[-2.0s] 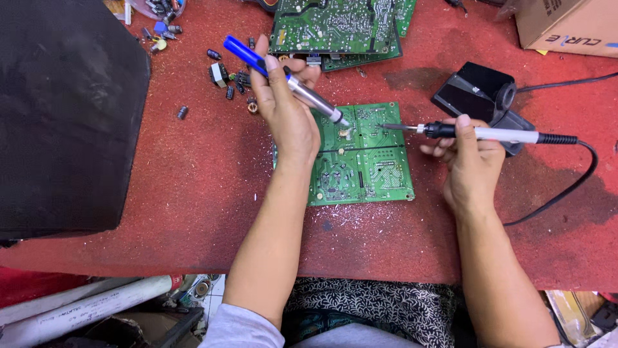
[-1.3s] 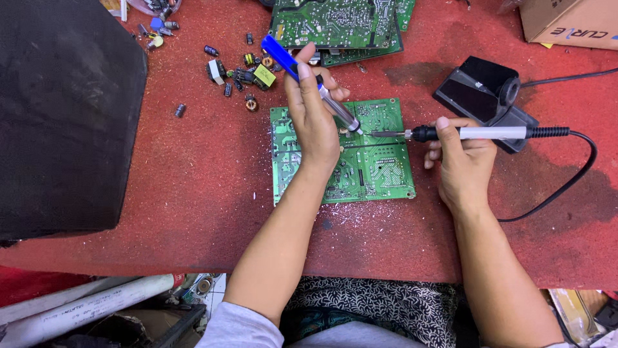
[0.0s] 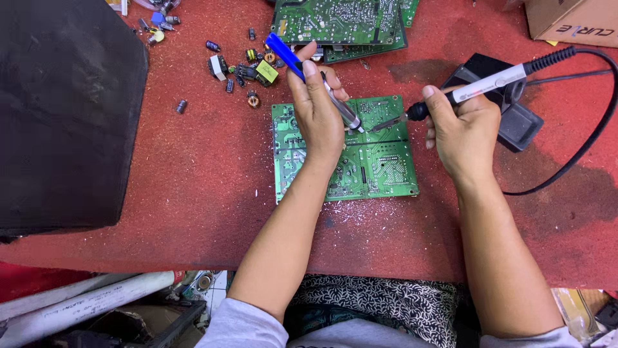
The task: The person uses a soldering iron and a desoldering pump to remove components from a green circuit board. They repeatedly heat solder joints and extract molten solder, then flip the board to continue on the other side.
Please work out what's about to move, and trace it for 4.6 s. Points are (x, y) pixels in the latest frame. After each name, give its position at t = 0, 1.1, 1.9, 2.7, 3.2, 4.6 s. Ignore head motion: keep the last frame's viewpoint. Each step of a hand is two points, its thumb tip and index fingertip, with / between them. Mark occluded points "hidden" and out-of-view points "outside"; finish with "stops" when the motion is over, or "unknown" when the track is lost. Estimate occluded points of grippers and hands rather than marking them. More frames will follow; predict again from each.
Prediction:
white and black soldering iron: (468, 92) (471, 128) (470, 127) (471, 114) (469, 104) (472, 125)
right hand: (428, 88)/(429, 108) (432, 117)/(433, 122) (444, 113)/(442, 123) (432, 106)/(436, 117) (423, 100)/(428, 112) (443, 108)/(443, 127)

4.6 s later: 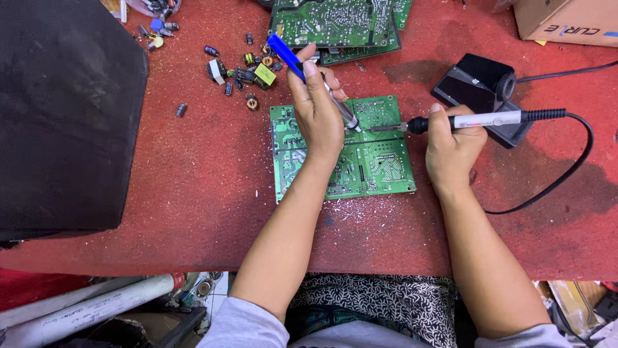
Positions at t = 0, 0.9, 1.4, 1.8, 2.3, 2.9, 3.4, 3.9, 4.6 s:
white and black soldering iron: (465, 122) (465, 123) (467, 121) (466, 121) (451, 155) (453, 147) (451, 151) (441, 159) (431, 166)
left hand: (307, 68)/(315, 48) (306, 66)/(316, 47) (305, 65)/(314, 46) (306, 66)/(314, 47) (304, 67)/(312, 48) (296, 67)/(302, 45) (303, 67)/(306, 43) (305, 67)/(307, 44) (309, 69)/(312, 45)
right hand: (437, 107)/(438, 125) (440, 106)/(434, 125) (443, 103)/(433, 119) (441, 104)/(434, 120) (419, 128)/(422, 146) (423, 123)/(426, 140) (420, 127)/(422, 142) (409, 131)/(413, 143) (405, 136)/(411, 151)

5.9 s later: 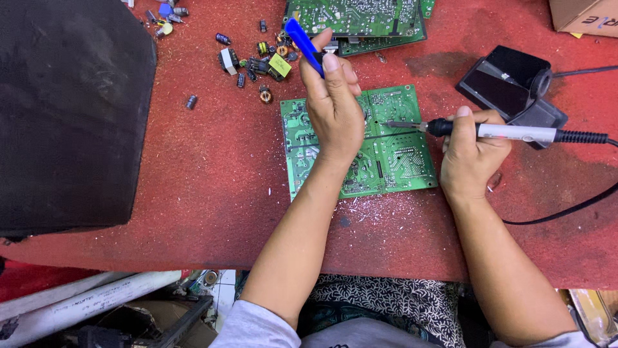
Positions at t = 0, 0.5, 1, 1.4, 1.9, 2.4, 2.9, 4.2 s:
blue and silver desoldering pump: (326, 74) (322, 72) (322, 71) (322, 71) (322, 71) (321, 72) (318, 71) (296, 69)
white and black soldering iron: (491, 130) (490, 117) (488, 81) (482, 69) (483, 93) (486, 97) stops
left hand: (325, 60)/(330, 34) (321, 59)/(324, 34) (319, 57)/(324, 33) (319, 56)/(324, 32) (316, 57)/(321, 32) (315, 57)/(321, 33) (308, 56)/(314, 32) (275, 53)/(284, 27)
right hand: (466, 108)/(460, 128) (461, 98)/(465, 120) (450, 74)/(457, 93) (446, 65)/(454, 87) (455, 80)/(453, 101) (460, 81)/(458, 102) (462, 85)/(462, 105) (459, 86)/(460, 102)

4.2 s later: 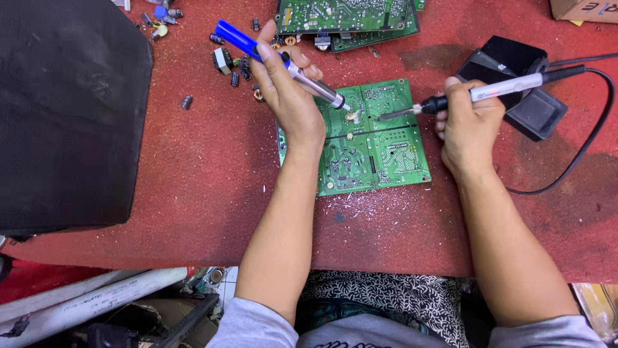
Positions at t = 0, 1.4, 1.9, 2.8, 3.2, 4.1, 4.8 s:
white and black soldering iron: (480, 93) (484, 93) (478, 93) (483, 94) (484, 97) (482, 93) (479, 129)
left hand: (261, 51)/(271, 25) (262, 52)/(273, 28) (262, 52)/(274, 26) (277, 50)/(286, 27) stops
right hand: (452, 79)/(453, 96) (458, 77)/(457, 95) (451, 78)/(447, 96) (458, 78)/(457, 97) (450, 83)/(452, 106) (443, 82)/(449, 103) (446, 105)/(450, 130)

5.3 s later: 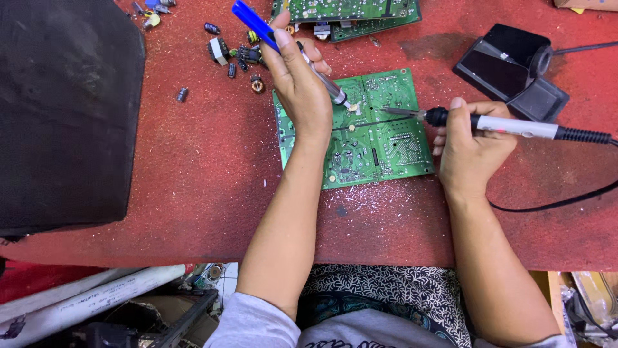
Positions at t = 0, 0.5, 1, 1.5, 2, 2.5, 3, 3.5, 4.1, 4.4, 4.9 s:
white and black soldering iron: (490, 124) (484, 124) (483, 130) (456, 158) (450, 164) (452, 160) (453, 158) (459, 151) (471, 143) stops
right hand: (461, 97)/(466, 115) (453, 97)/(460, 112) (450, 102)/(460, 118) (424, 123)/(434, 138) (418, 127)/(429, 145) (422, 123)/(430, 140) (422, 122)/(431, 142) (429, 117)/(435, 137) (440, 112)/(445, 134) stops

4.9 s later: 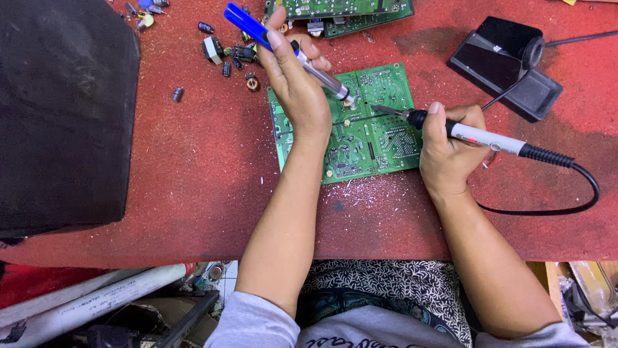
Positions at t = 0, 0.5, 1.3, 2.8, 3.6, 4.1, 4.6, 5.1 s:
blue and silver desoldering pump: (290, 54) (310, 53) (342, 47) (335, 72) (331, 89) (316, 82) (303, 63) (304, 62)
white and black soldering iron: (467, 134) (468, 134) (508, 127) (488, 113) (501, 110) (493, 111) (483, 111) (482, 111)
left hand: (272, 38)/(282, 12) (295, 39)/(309, 16) (364, 34)/(348, 12) (316, 25)/(349, 10) (305, 49)/(329, 38) (279, 54)/(297, 49) (271, 43)/(290, 31) (274, 43)/(291, 28)
right hand: (439, 105)/(442, 125) (439, 105)/(443, 127) (486, 94)/(484, 113) (460, 88)/(463, 109) (474, 83)/(476, 104) (469, 85)/(471, 106) (456, 86)/(458, 108) (457, 86)/(458, 106)

